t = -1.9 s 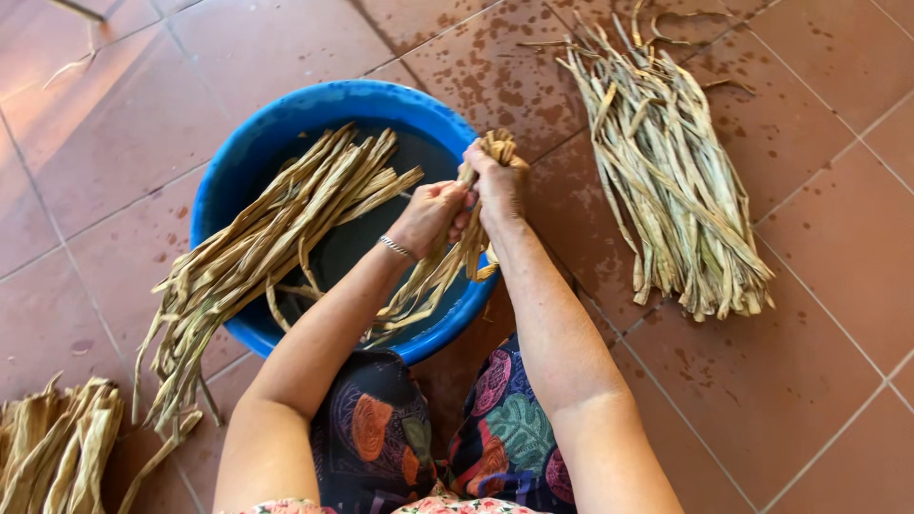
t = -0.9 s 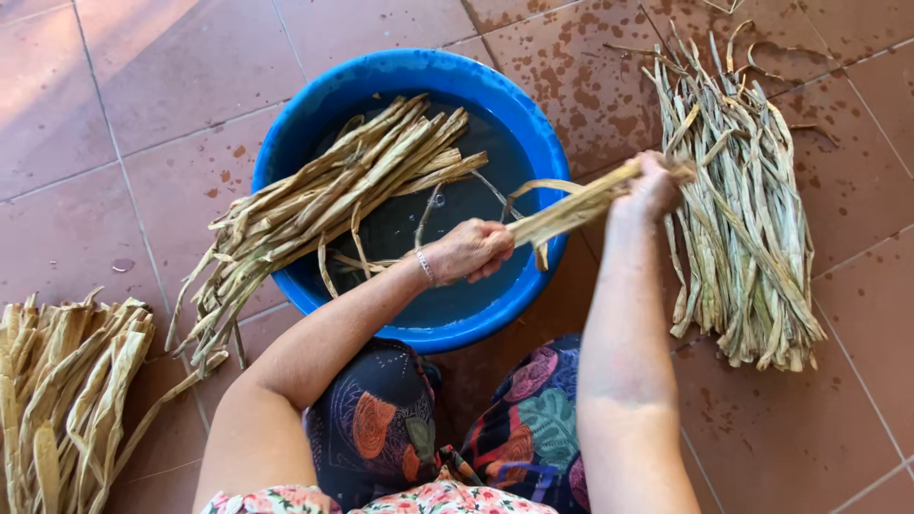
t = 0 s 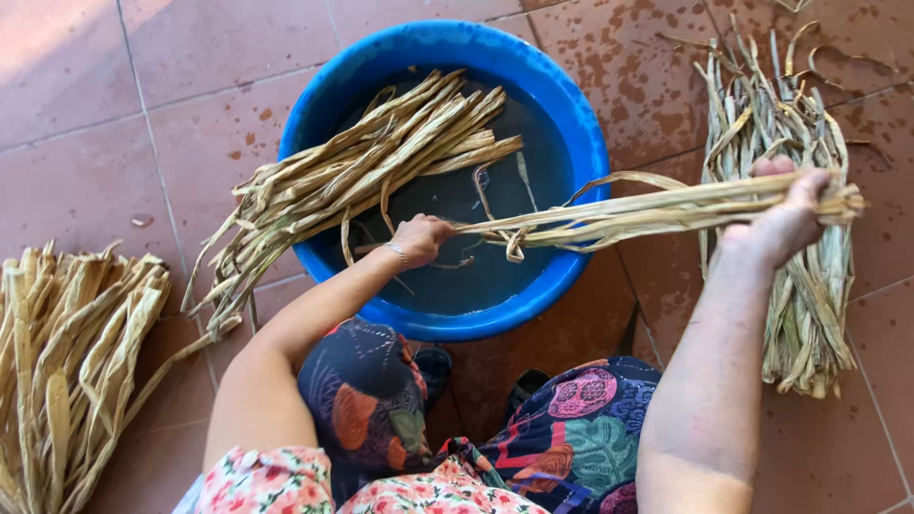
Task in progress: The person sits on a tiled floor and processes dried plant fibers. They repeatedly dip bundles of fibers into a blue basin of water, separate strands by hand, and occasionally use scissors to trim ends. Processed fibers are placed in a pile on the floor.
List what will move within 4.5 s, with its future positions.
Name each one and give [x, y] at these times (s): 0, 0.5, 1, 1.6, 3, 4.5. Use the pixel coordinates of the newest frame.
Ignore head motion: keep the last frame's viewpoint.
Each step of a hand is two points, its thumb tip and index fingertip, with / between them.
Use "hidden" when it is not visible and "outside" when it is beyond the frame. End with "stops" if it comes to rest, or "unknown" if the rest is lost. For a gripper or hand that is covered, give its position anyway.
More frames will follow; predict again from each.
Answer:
bundle of dried plant fibers: [628, 217] [511, 246] [519, 247] [526, 251] [518, 256] [539, 251]
single dried fiber strand: hidden [380, 152] [378, 233] [385, 254] [408, 271] [423, 194]
left hand: [444, 244]/[455, 242] [413, 151]/[408, 152] [466, 179]/[473, 180] [533, 192]/[530, 184] [569, 182]/[561, 202] [521, 174]/[535, 146]
right hand: [819, 178]/[803, 175] [521, 186]/[520, 187] [560, 163]/[556, 159] [557, 176]/[572, 159] [580, 155]/[559, 155] [548, 164]/[548, 142]

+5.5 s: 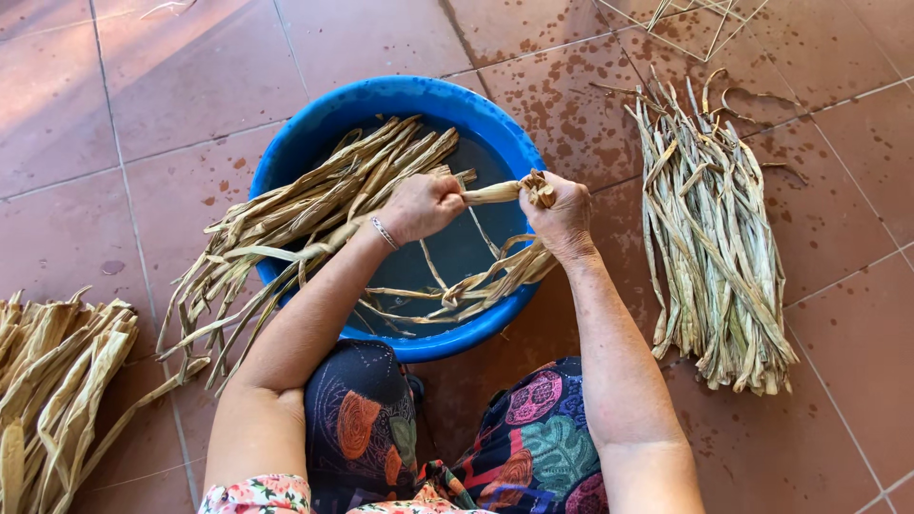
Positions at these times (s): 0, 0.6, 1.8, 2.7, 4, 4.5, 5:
bundle of dried plant fibers: [517, 268] [524, 277] [495, 267] [512, 278] [508, 291] [519, 280] [526, 287]
single dried fiber strand: [386, 217] [381, 194] [399, 201] [384, 207] [442, 192] [453, 202] [480, 196]
left hand: [459, 198]/[459, 201] [456, 192]/[468, 177] [497, 209]/[496, 190] [467, 210]/[477, 196] [404, 196]/[399, 187] [434, 199]/[434, 208] [464, 196]/[461, 189]
right hand: [519, 190]/[524, 186] [521, 197]/[519, 193] [501, 198]/[506, 191] [512, 205]/[513, 173] [489, 223]/[485, 195] [495, 209]/[501, 195] [508, 219]/[514, 203]

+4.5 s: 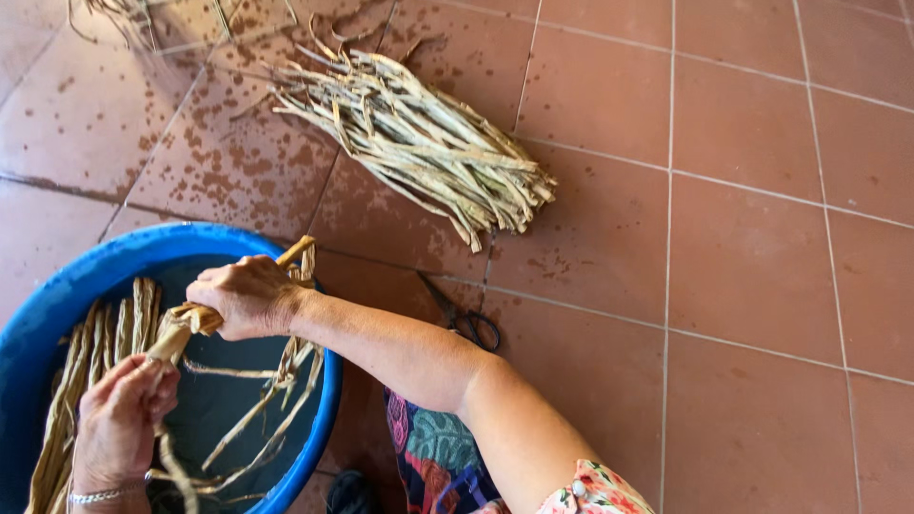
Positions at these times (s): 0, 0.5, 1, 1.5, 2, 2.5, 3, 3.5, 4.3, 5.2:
bundle of dried plant fibers: [297, 343] [297, 349] [281, 350] [278, 353] [267, 378] [303, 335] [308, 342] [318, 326] [284, 357] [303, 279]
single dried fiber strand: [164, 354] [163, 335] [184, 370] [203, 389] [182, 357] [163, 380] [119, 407] [176, 458] [179, 446] hidden
left hand: [148, 367]/[161, 371] [148, 352]/[138, 349] [183, 354]/[173, 344] [201, 342]/[194, 317] [186, 330]/[180, 332] [192, 348]/[192, 334] [160, 347]/[156, 343] [206, 409]/[193, 405] [251, 301]/[259, 295] [274, 329]/[292, 341]
right hand: [207, 321]/[198, 307] [217, 322]/[204, 308] [203, 332]/[194, 317] [197, 339]/[203, 318] [201, 335]/[196, 328] [241, 279]/[231, 263] [239, 287]/[221, 263] [261, 266]/[260, 256] [225, 280]/[224, 279] [326, 170]/[323, 180]

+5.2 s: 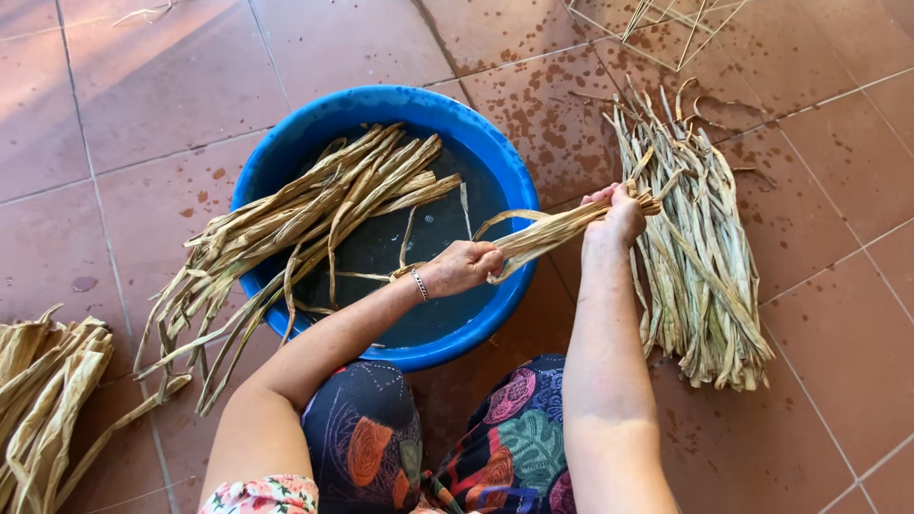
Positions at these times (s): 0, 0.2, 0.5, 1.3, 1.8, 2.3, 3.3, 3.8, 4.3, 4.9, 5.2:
bundle of dried plant fibers: [536, 240] [536, 245] [548, 243] [571, 262] [505, 256] [486, 262] [482, 266] [485, 262] [479, 267] [492, 273] [483, 270]
single dried fiber strand: hidden hidden hidden hidden hidden [325, 207] [417, 269] [436, 268] hidden hidden hidden
left hand: [499, 255]/[496, 273] [497, 260]/[487, 281] [491, 267]/[480, 287] [447, 287]/[446, 297] [376, 307]/[377, 306] [352, 195]/[350, 190] [468, 233]/[464, 208] [484, 204]/[487, 201] [485, 204]/[490, 210] [495, 211]/[500, 220] [503, 209]/[488, 214]
right hand: [621, 184]/[613, 189] [646, 191]/[639, 193] [670, 202]/[664, 204] [724, 237]/[721, 241] [559, 186]/[557, 189] [527, 189]/[530, 181] [499, 190]/[502, 184] [497, 190]/[497, 183] [491, 192]/[487, 192] [501, 192]/[490, 192] [510, 184]/[504, 189]

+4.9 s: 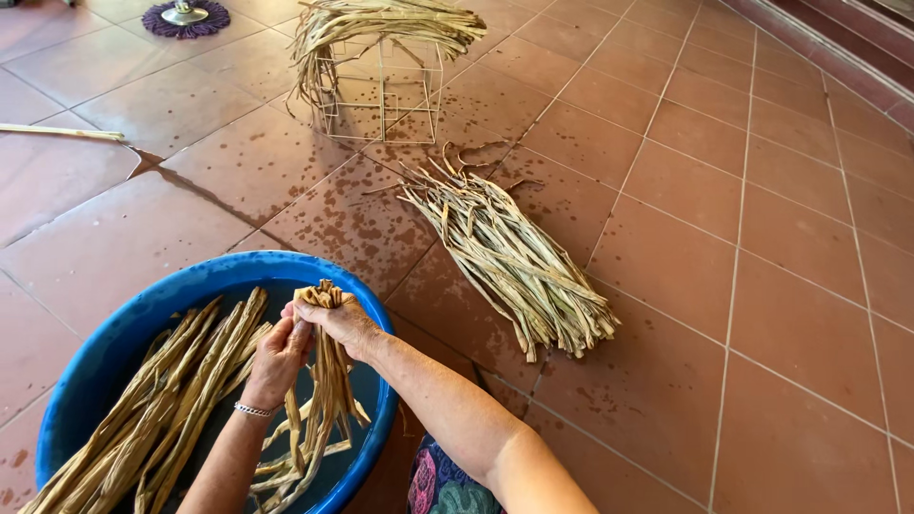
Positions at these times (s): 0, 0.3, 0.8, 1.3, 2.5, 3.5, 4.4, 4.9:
bundle of dried plant fibers: [328, 378] [323, 379] [324, 373] [327, 360] [367, 348] [348, 325] [277, 291] [277, 404]
left hand: [304, 322]/[315, 326] [313, 316]/[305, 326] [313, 326]/[319, 331] [310, 339]/[323, 349] [308, 415]/[308, 422] [353, 397]/[349, 365] [202, 399]/[186, 391] [261, 460]/[264, 439]
right hand: [295, 305]/[288, 309] [306, 293]/[303, 299] [325, 273]/[323, 278] [341, 269]/[342, 271] [444, 257]/[446, 259] [377, 232]/[369, 249] [342, 209]/[344, 209] [311, 375]/[306, 360]

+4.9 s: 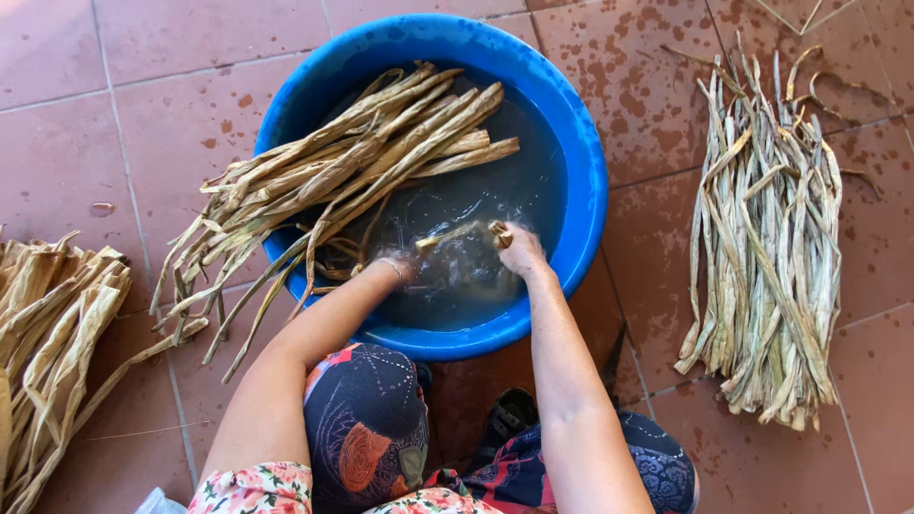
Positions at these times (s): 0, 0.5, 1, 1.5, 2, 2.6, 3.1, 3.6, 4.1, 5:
bundle of dried plant fibers: [457, 240] [513, 199] [558, 239] [576, 248] [584, 244] [570, 253] [525, 250] [548, 256] [548, 256] [528, 214]
left hand: [420, 272]/[429, 257] [412, 258]/[419, 247] [433, 304]/[432, 233] [598, 273]/[600, 219] [590, 251]/[577, 242] [593, 284]/[600, 242] [548, 279]/[559, 244] [554, 288]/[553, 242] [555, 262]/[546, 252] [549, 246]/[536, 218]
right hand: [499, 238]/[503, 222] [621, 127]/[623, 124] [683, 149]/[676, 158] [684, 166]/[658, 203] [666, 166]/[650, 209] [686, 176]/[666, 171] [564, 261]/[547, 228] [571, 251]/[574, 247] [585, 255]/[582, 243] [644, 247]/[713, 200]

